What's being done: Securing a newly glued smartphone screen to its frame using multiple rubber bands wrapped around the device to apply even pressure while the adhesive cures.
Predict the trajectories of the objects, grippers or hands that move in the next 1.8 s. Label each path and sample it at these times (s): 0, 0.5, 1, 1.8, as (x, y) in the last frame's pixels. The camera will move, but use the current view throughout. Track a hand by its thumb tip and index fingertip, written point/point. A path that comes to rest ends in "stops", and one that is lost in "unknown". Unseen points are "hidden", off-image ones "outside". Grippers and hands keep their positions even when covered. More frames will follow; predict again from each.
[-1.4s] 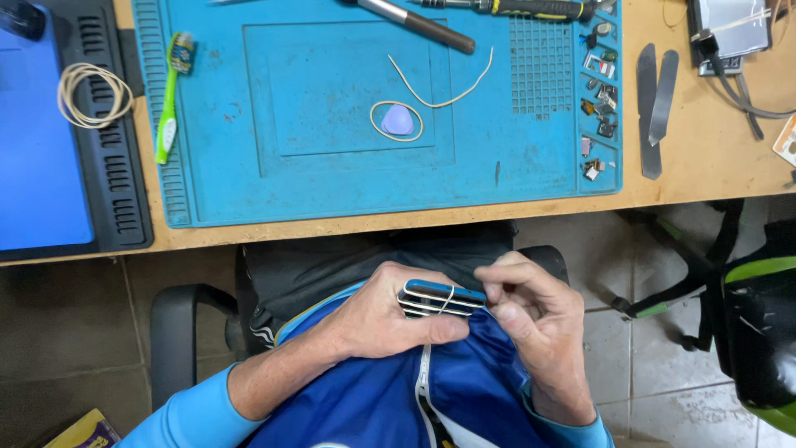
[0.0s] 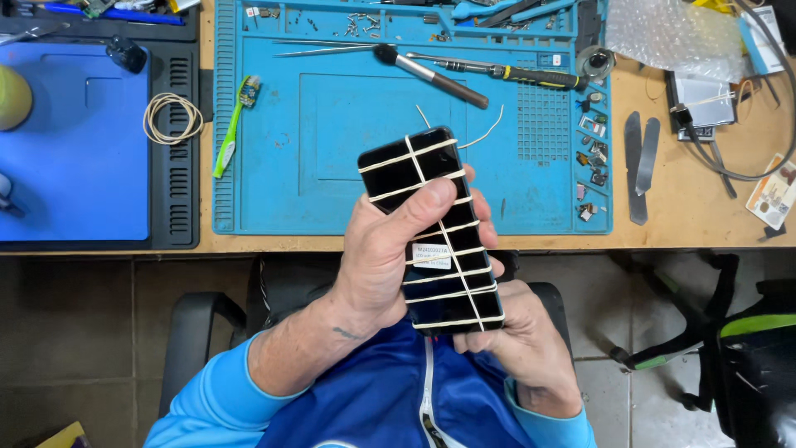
black smartphone wrapped in rubber bands: (432, 231) (444, 236) (430, 220) (442, 203)
left hand: (449, 196)/(470, 184) (454, 188)/(480, 183) (404, 159)/(435, 158) (422, 147)/(444, 141)
right hand: (461, 340)/(469, 360) (454, 367)/(461, 354) (502, 309)/(530, 299) (526, 290)/(535, 285)

